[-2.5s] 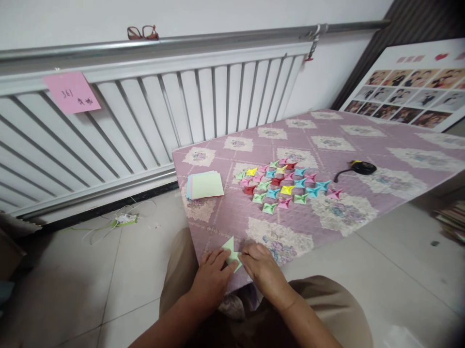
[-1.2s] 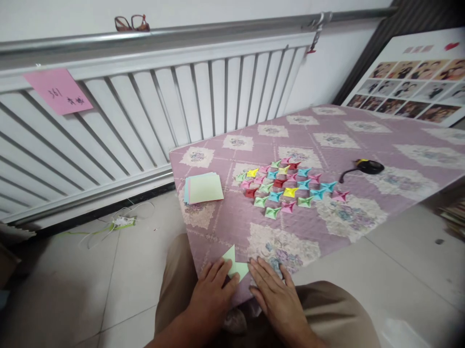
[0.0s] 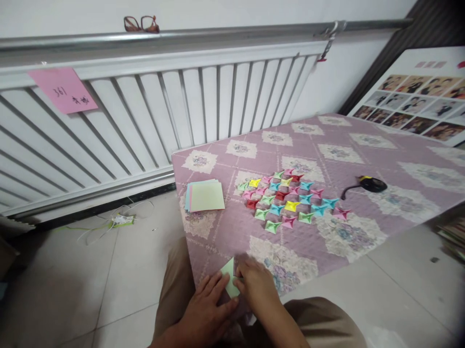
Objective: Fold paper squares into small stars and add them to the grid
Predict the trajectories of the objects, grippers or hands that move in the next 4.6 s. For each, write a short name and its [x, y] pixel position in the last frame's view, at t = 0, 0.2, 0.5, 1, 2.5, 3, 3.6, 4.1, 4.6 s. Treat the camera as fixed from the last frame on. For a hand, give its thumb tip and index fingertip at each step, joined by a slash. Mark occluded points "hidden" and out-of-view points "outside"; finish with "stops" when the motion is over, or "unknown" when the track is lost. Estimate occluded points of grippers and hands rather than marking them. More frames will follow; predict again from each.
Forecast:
left hand: [228, 319]/[238, 301] [218, 294]/[229, 278] [220, 278]/[227, 259] [223, 276]/[223, 278] [219, 286]/[219, 290] [220, 282]/[218, 287] stops
right hand: [240, 278]/[239, 278] [240, 278]/[239, 278] [241, 280]/[239, 282] [241, 280]/[235, 282] [236, 288]/[235, 293] [236, 281]/[238, 291] [236, 280]/[238, 290] [236, 278]/[238, 285] [237, 273]/[239, 280]

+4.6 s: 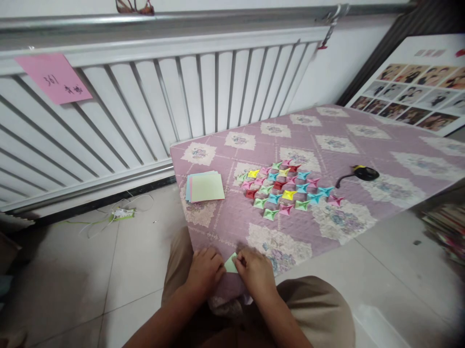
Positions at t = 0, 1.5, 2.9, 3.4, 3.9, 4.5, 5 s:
light green folded origami paper: [230, 265] [237, 265] [234, 264] [235, 262] [236, 262] [239, 270] [238, 274]
left hand: [222, 266]/[221, 267] [231, 277]/[237, 259] [232, 271]/[236, 264] [230, 268]/[236, 264] [232, 265]/[236, 249] [238, 268]/[238, 261] [235, 267]/[235, 257]
right hand: [238, 257]/[240, 263] [230, 293]/[233, 272] [241, 269]/[236, 264] [239, 264]/[238, 268] [238, 258]/[242, 270] [240, 261]/[243, 261] [246, 278]/[235, 272]

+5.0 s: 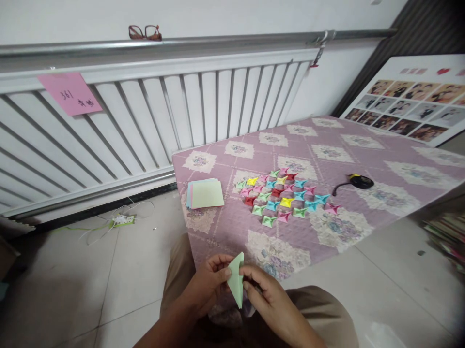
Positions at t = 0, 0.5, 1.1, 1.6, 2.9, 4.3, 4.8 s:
light green folded origami paper: [236, 278] [240, 281] [246, 305] [247, 287] [242, 277] [246, 265] [242, 269]
left hand: [233, 271]/[233, 262] [233, 272]/[236, 260] [243, 300]/[251, 292] [247, 291]/[242, 291] [236, 284]/[235, 282] [242, 265]/[241, 267] [249, 274]/[249, 272]
right hand: [244, 282]/[233, 276] [245, 286]/[241, 290] [247, 299]/[251, 306] [252, 284]/[255, 297] [245, 295]/[241, 291] [250, 266]/[250, 274] [248, 267]/[246, 259]

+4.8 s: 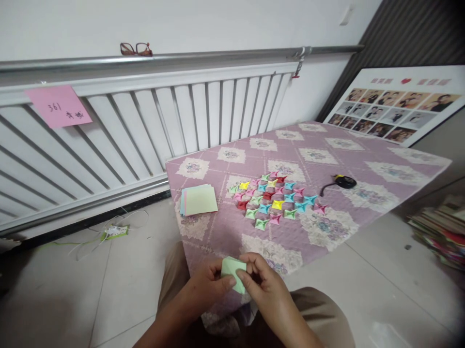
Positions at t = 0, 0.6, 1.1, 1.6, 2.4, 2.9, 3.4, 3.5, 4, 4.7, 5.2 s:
light green folded origami paper: [234, 273] [226, 264] [224, 263] [225, 264] [229, 279] [230, 284] [235, 275] [236, 279] [231, 287] [231, 273] [230, 271]
left hand: [239, 277]/[240, 276] [231, 270]/[231, 270] [227, 269]/[227, 271] [230, 276]/[233, 280] [229, 287]/[244, 278] [235, 287]/[242, 284] [237, 293]/[241, 295] [238, 294]/[243, 293] [234, 298]/[241, 301] [231, 283]/[228, 250] [235, 279]/[235, 283]
right hand: [239, 270]/[238, 262] [235, 273]/[238, 281] [236, 277]/[236, 273] [239, 271]/[239, 278] [239, 271]/[240, 279] [239, 273]/[241, 274] [258, 259]/[254, 262] [252, 264]/[247, 267] [241, 278]/[233, 273] [238, 275]/[246, 287] [237, 275]/[244, 287]

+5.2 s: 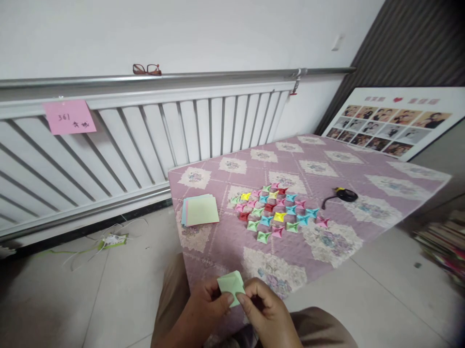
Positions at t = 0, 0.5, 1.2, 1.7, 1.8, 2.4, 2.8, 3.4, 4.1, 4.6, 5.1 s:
light green folded origami paper: [232, 287] [238, 295] [238, 293] [233, 289] [234, 288] [235, 288] [235, 285] [233, 282] [237, 281] stops
left hand: [237, 296]/[236, 300] [237, 303]/[242, 304] [237, 304]/[236, 310] [227, 299]/[228, 297] [217, 289]/[221, 290] [232, 305]/[238, 293] [239, 314]/[242, 298] [241, 317]/[244, 296] [231, 313]/[240, 290] [231, 310]/[237, 290] [230, 309]/[235, 292]
right hand: [239, 292]/[246, 305] [243, 281]/[247, 294] [242, 274]/[242, 283] [235, 271]/[238, 283] [236, 271]/[238, 282] [239, 270]/[237, 278] [240, 271]/[238, 276] [232, 260]/[232, 245] [242, 312]/[234, 285] [237, 313]/[232, 287] [243, 314]/[234, 289]

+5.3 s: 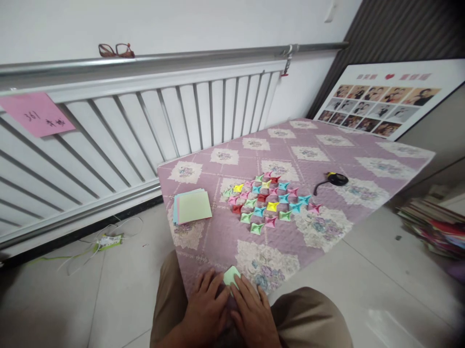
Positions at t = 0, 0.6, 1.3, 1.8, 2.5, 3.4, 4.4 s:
left hand: [227, 305]/[231, 286] [224, 276]/[226, 270] [225, 277]/[227, 276] [227, 276]/[227, 278] [226, 283]/[222, 283] [226, 293]/[230, 282] [225, 301]/[229, 282]
right hand: [238, 305]/[229, 286] [239, 278]/[234, 271] [239, 276]/[239, 278] [241, 278]/[240, 282] [239, 281]/[241, 289] [242, 291]/[234, 286] [244, 313]/[236, 290]

